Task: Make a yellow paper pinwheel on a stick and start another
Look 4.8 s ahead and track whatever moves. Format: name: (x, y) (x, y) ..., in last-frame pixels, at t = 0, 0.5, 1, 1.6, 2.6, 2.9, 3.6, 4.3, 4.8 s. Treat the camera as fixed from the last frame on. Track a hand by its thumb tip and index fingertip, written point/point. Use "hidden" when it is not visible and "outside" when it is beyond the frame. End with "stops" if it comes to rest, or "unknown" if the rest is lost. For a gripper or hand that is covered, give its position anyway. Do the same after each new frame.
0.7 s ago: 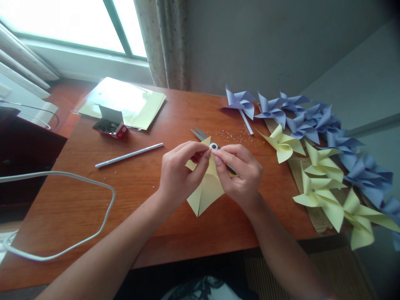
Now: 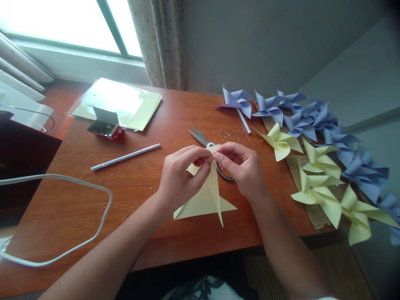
yellow square paper with diagonal cuts: (202, 190) (200, 189) (192, 181) (193, 180) (190, 175) (191, 176) (189, 176) (190, 175) (186, 174)
black-handled scissors: (211, 146) (211, 146) (211, 147) (211, 147) (212, 144) (213, 145) (214, 145) (228, 133) (234, 131)
left hand: (210, 160)/(212, 164) (207, 158)/(210, 162) (197, 147)/(198, 150) (198, 146)/(197, 149) (193, 143)/(199, 147) (193, 144)/(202, 143) (191, 144)/(201, 144) (193, 142)/(195, 146) (190, 139)/(191, 142)
right hand: (215, 156)/(214, 156) (223, 150)/(220, 152) (216, 166)/(215, 150) (224, 162)/(222, 151) (214, 169)/(219, 136) (216, 167)/(220, 135) (218, 165)/(221, 136) (226, 155)/(225, 138) (229, 144)/(230, 144)

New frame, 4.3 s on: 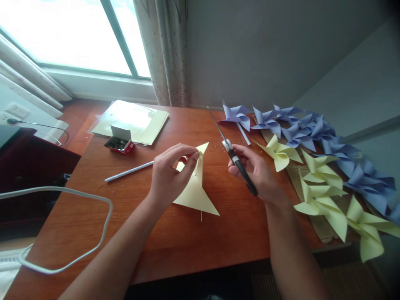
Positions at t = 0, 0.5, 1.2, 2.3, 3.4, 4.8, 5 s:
yellow square paper with diagonal cuts: (195, 186) (192, 185) (194, 186) (199, 191) (202, 196) (212, 166) (205, 169)
black-handled scissors: (228, 148) (234, 144) (219, 157) stops
left hand: (197, 155)/(200, 159) (195, 153)/(196, 156) (196, 155)/(197, 158) (209, 166)/(209, 166) (215, 169)/(210, 169) (195, 149)/(191, 144) (197, 152)/(195, 150)
right hand: (227, 167)/(226, 151) (230, 157)/(231, 155) (229, 172)/(228, 160) (211, 170)/(209, 164) (213, 169)/(214, 170) (239, 153)/(239, 153) (230, 157)/(231, 157)

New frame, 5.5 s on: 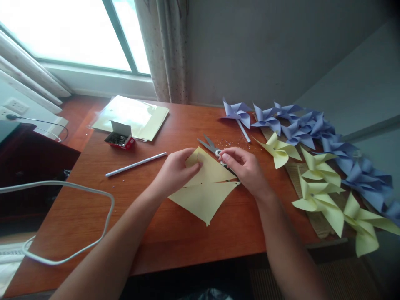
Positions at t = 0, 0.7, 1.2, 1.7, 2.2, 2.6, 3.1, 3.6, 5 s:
yellow square paper with diagonal cuts: (203, 183) (207, 187) (205, 189) (200, 194) stops
left hand: (205, 165)/(205, 163) (201, 158)/(205, 158) (207, 163)/(209, 160) (210, 165)/(211, 168) (212, 166)/(214, 170) (214, 165)/(214, 168) stops
right hand: (224, 155)/(221, 155) (217, 160)/(217, 160) (217, 161)/(217, 161) (215, 163)/(215, 161) (216, 163)/(213, 165) stops

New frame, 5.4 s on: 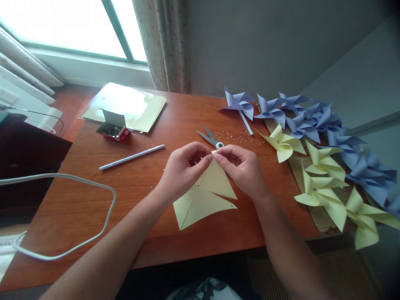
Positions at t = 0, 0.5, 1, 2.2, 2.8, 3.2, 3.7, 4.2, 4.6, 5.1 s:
yellow square paper with diagonal cuts: (200, 189) (200, 189) (199, 190) (203, 191) (209, 190) (207, 190) (205, 186) stops
left hand: (215, 157)/(211, 160) (215, 158)/(211, 160) (217, 159)/(212, 162) (213, 160)/(213, 164) (215, 160)/(212, 164) (212, 159)/(211, 163) (209, 158)/(210, 162) stops

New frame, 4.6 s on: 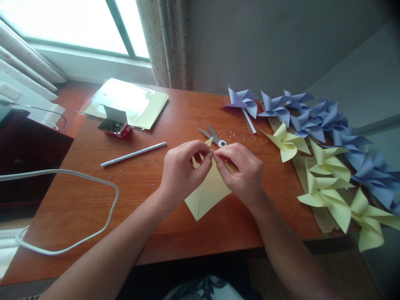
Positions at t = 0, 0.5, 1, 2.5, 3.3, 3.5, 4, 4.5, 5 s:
yellow square paper with diagonal cuts: (205, 183) (207, 182) (209, 184) (210, 186) (208, 182) (205, 176) (204, 173) stops
black-handled scissors: (223, 144) (223, 144) (223, 144) (223, 144) (223, 144) (222, 144) (226, 135) (221, 143) (223, 143)
left hand: (209, 156)/(210, 159) (211, 155)/(212, 158) (210, 155)/(211, 158) (219, 156)/(217, 161) (213, 153)/(211, 156) (209, 149)/(206, 151) (207, 144)/(204, 147) (204, 143)/(204, 142) (205, 146)/(207, 144)
right hand: (217, 157)/(214, 158) (220, 156)/(213, 152) (220, 157)/(213, 155) (219, 155)/(220, 158) (232, 150)/(229, 147) (232, 156)/(232, 147) (234, 154)/(235, 138) (220, 163)/(224, 134) (223, 161)/(228, 133)

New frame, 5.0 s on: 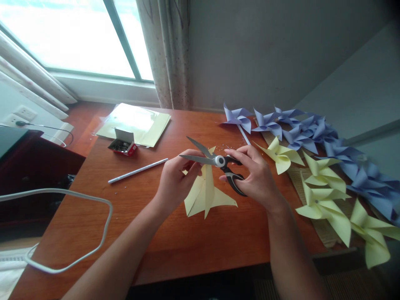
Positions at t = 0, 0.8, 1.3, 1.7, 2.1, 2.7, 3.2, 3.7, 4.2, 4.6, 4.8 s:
yellow square paper with diagonal cuts: (204, 188) (199, 195) (197, 196) (197, 196) (197, 195) (198, 192) (197, 191) (197, 193) (197, 196) (201, 198) (202, 198)
black-handled scissors: (220, 161) (221, 162) (220, 162) (220, 162) (221, 159) (228, 149) (234, 150) stops
left hand: (204, 163)/(206, 161) (202, 163)/(206, 161) (201, 163)/(205, 162) (200, 164)/(206, 162) (202, 162)/(205, 164) (202, 159)/(200, 162) (206, 162)/(203, 160) (211, 167)/(205, 170) (212, 166)/(205, 170) (213, 168)/(207, 172) (213, 167)/(208, 172)
right hand: (221, 176)/(224, 151) (222, 176)/(224, 151) (222, 176)/(224, 151) (221, 176)/(223, 152) (222, 174)/(224, 153) (229, 167)/(230, 154) (241, 164)/(243, 155) (240, 166)/(243, 155) (231, 160)/(229, 153) (216, 171)/(214, 173) (216, 170)/(215, 173)

